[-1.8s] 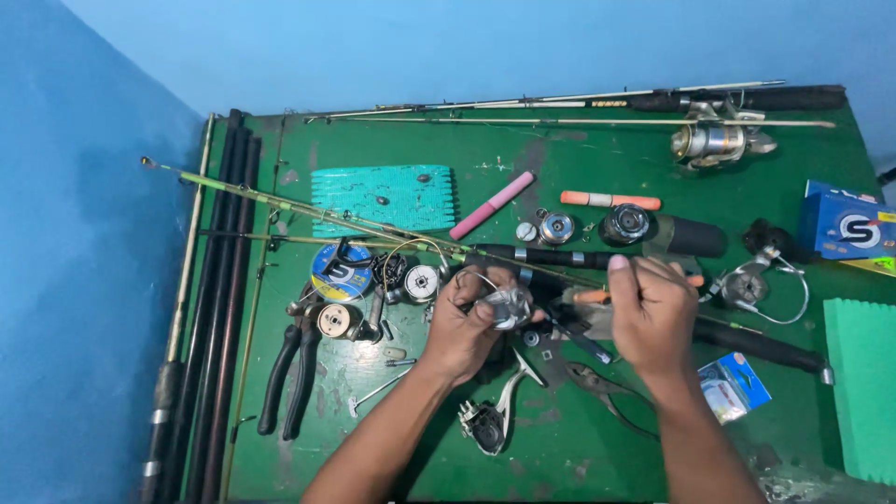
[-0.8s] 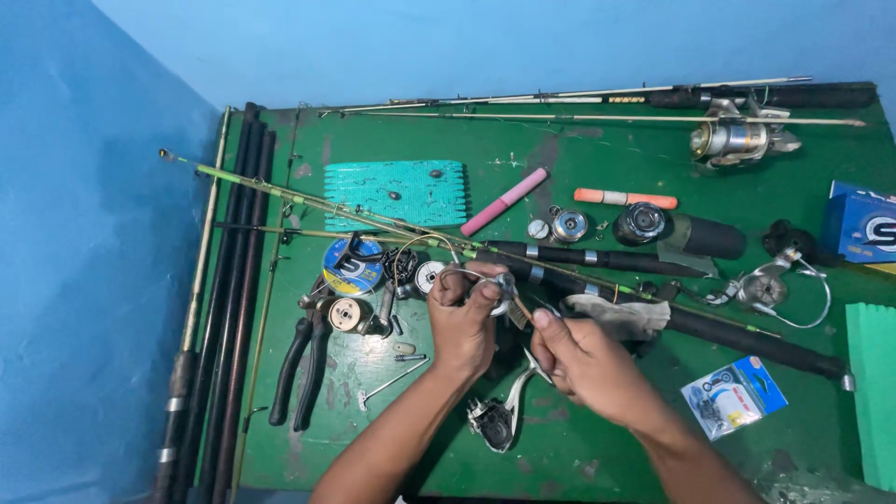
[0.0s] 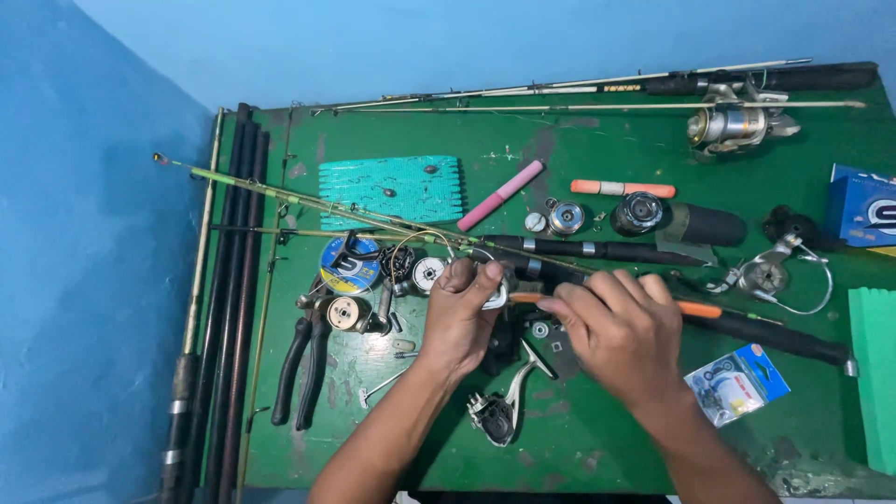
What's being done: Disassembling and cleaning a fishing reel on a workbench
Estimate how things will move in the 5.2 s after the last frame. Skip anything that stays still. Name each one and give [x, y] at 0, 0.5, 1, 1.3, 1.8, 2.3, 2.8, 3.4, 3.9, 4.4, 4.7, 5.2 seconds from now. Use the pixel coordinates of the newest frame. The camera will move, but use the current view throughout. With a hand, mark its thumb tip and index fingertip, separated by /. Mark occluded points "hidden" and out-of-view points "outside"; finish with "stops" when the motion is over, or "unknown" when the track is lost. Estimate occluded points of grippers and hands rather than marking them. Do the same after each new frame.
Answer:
silver reel rotor with bail wire: [493, 286] [494, 291] [487, 282] [490, 284] [479, 285] [491, 287] [492, 289] [491, 289] [481, 287] [468, 293] [484, 299] [501, 269]
orange-handled brush: [605, 304] [550, 334] [576, 280] [590, 323] [547, 318] [602, 326] [612, 311] [607, 302] [593, 340] [599, 289] [561, 334] [606, 346]
left hand: [500, 261]/[460, 291] [501, 280]/[453, 300] [462, 263]/[479, 264] [488, 270]/[459, 289] [507, 284]/[451, 299] [522, 287]/[457, 302] [499, 274]/[456, 287] [515, 277]/[462, 294] [515, 280]/[452, 296] [450, 280]/[452, 280] [480, 286]/[451, 292] [475, 308]/[465, 284]
right hand: [545, 301]/[558, 296] [540, 308]/[553, 357] [595, 293]/[581, 262] [566, 311]/[533, 296] [544, 324]/[525, 315] [588, 320]/[541, 296] [579, 310]/[558, 306] [564, 301]/[543, 296] [555, 328]/[533, 301] [609, 296]/[601, 279] [548, 338]/[544, 324] [594, 357]/[586, 348]

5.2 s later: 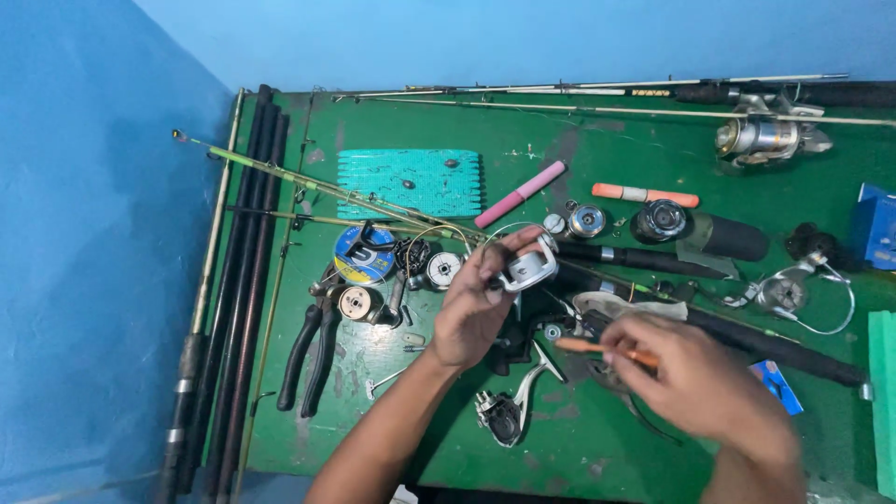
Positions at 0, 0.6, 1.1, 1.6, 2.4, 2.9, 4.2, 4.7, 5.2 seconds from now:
silver reel rotor with bail wire: [526, 267] [564, 284] [500, 279] [447, 261] [421, 278] [556, 339] [587, 326] stops
orange-handled brush: [623, 353] [614, 405] stops
silver and gold reel spool: [587, 221] [587, 221] [587, 221] [578, 224] outside [704, 256] [623, 251] [580, 203] [595, 281]
left hand: [498, 306]/[488, 281] [553, 313]/[551, 301] [499, 320]/[446, 302] [402, 273]/[425, 230] [410, 273]/[418, 266] [554, 320]/[539, 306] [623, 290]/[626, 219] [583, 240]/[575, 169] [578, 310]/[600, 246]
right hand: [611, 363]/[603, 353] [598, 323]/[606, 286] [676, 260]/[660, 233] [585, 239]/[569, 205] outside [712, 256]/[697, 202] [710, 258]/[643, 207] [592, 258]/[581, 250] [632, 244]/[619, 237]

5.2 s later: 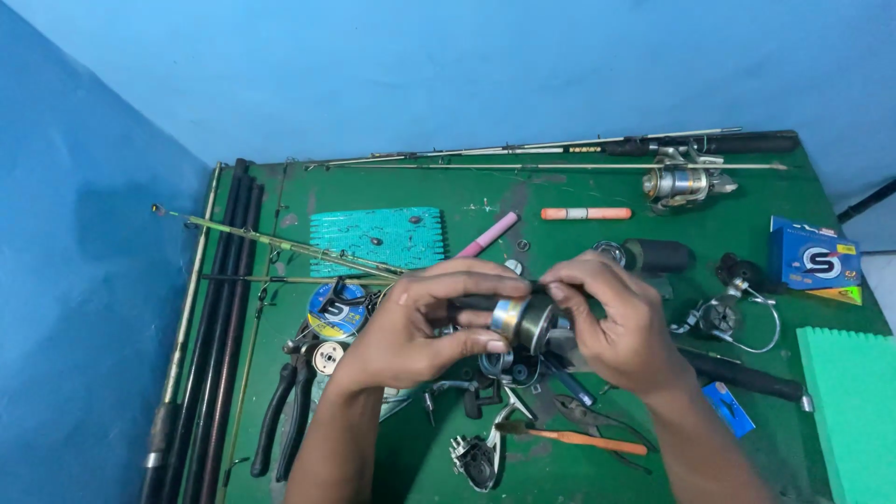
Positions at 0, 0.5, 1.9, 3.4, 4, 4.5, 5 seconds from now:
silver reel rotor with bail wire: [501, 361] [501, 361] [501, 361] [501, 361] [501, 361] [487, 334] [484, 329]
silver and gold reel spool: [524, 321] [513, 341] [489, 286] [495, 269] [482, 283] [479, 287] [476, 263]
left hand: [507, 348]/[521, 291] [501, 355]/[520, 318] [484, 311]/[487, 278] [491, 290]/[490, 246] [472, 277]/[504, 254] [484, 313]/[495, 273] [464, 282]/[472, 234]
right hand: [557, 285]/[546, 280] [539, 288]/[532, 287] [515, 325]/[508, 328] [510, 304]/[507, 303] [513, 280]/[503, 265] [510, 305]/[503, 301] [504, 298]/[493, 294]

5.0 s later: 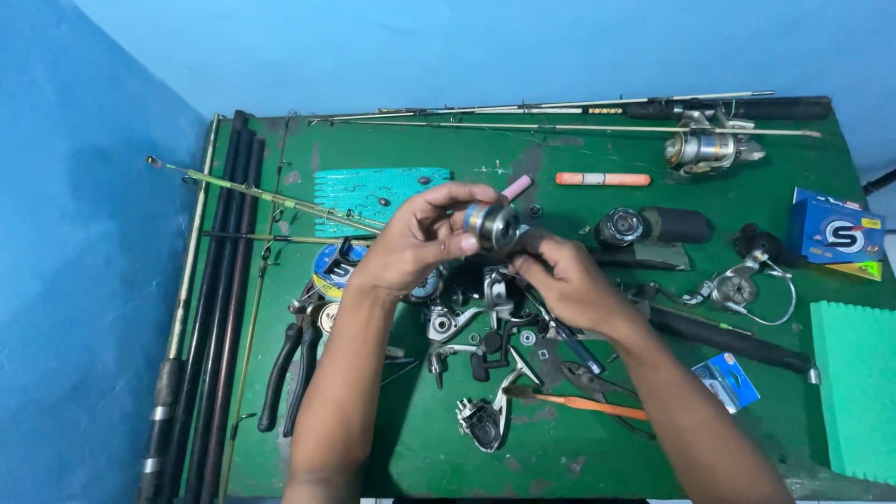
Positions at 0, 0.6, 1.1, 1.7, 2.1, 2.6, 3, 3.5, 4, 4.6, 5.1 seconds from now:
silver reel rotor with bail wire: [504, 291] [507, 303] [515, 317] [522, 339] [528, 319] [525, 343] [530, 331] [531, 313] [509, 306] stops
silver and gold reel spool: [491, 225] [470, 177] [480, 199] [490, 185] [477, 192] [473, 212] stops
grey cleaning cloth: [635, 315] [635, 315] [635, 315] [635, 315] [635, 315] [635, 315] [635, 315] [635, 315] [583, 314] [633, 355] [581, 358]
left hand: [479, 245]/[488, 194] [476, 191]/[464, 154] [480, 223]/[490, 185] [485, 197]/[499, 169] [476, 221]/[496, 185] [492, 198]/[498, 193] [442, 224]/[455, 208] [532, 346]/[521, 281] [509, 335]/[474, 268] [515, 338]/[499, 283] [496, 318]/[507, 282]
right hand: [518, 263]/[506, 259] [516, 275]/[511, 261] [527, 289]/[521, 278] [537, 302]/[532, 295] [550, 285]/[547, 281] [536, 303]/[533, 297] [544, 293]/[540, 289] [546, 299]/[545, 299] [609, 326]/[603, 309] [622, 301]/[598, 289] [559, 291]/[558, 274]

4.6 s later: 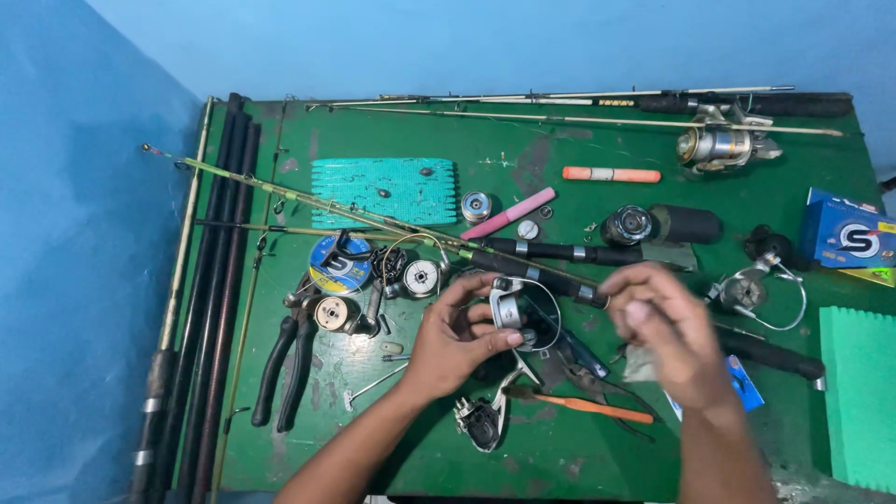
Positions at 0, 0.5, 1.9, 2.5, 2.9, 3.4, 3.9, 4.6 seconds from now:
silver reel rotor with bail wire: [512, 312] [509, 313] [497, 335] [493, 337] [493, 335] [492, 332] [482, 338] [488, 347]
grey cleaning cloth: [640, 363] [584, 362] [538, 321] [527, 323] [528, 328] [604, 299] [538, 309] [517, 318]
left hand: [516, 341]/[500, 282] [497, 320]/[509, 282] [489, 321]/[499, 303] [482, 324]/[489, 304] [482, 324]/[489, 303] [480, 330]/[490, 304] [492, 331]/[497, 310] [505, 337]/[497, 335]
right hand: [630, 306]/[605, 292] [563, 292]/[562, 274] [519, 319]/[514, 304] [518, 321]/[507, 306] [512, 328]/[507, 307] [592, 293]/[577, 282] [540, 317]/[532, 312] [522, 330]/[552, 330]

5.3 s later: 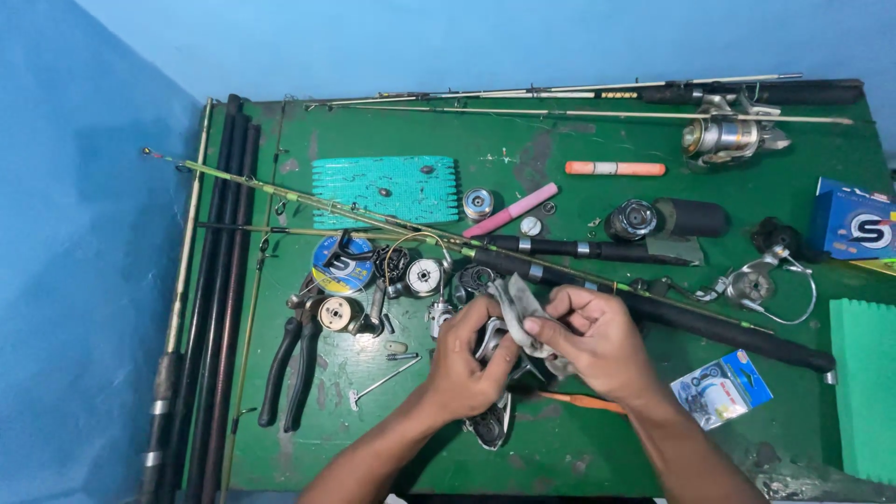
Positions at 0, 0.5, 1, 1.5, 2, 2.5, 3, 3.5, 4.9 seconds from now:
silver reel rotor with bail wire: [494, 344] [493, 339] [487, 334] [493, 342] [492, 341] [483, 343] [479, 339] [471, 328] [461, 320]
grey cleaning cloth: [526, 316] [524, 318] [526, 322] [516, 309] [609, 281] [576, 304] [566, 301] [570, 287] [601, 384]
dark blue screwdriver: hidden hidden hidden hidden [585, 352] hidden hidden hidden [582, 289]
left hand: [513, 332]/[510, 330] [516, 333]/[505, 329] [512, 326]/[508, 324] [520, 327]/[516, 320] [511, 334]/[510, 323] [505, 338]/[507, 325] [483, 306]/[501, 296] [469, 297]/[488, 285] [459, 297]/[481, 270]
right hand: [530, 327]/[554, 325] [520, 319]/[547, 322] [532, 329]/[541, 326] [516, 324]/[539, 324] [621, 271]/[608, 253] [590, 292]/[563, 281] [577, 283]/[563, 270] [587, 280]/[589, 236] [595, 312]/[591, 281]

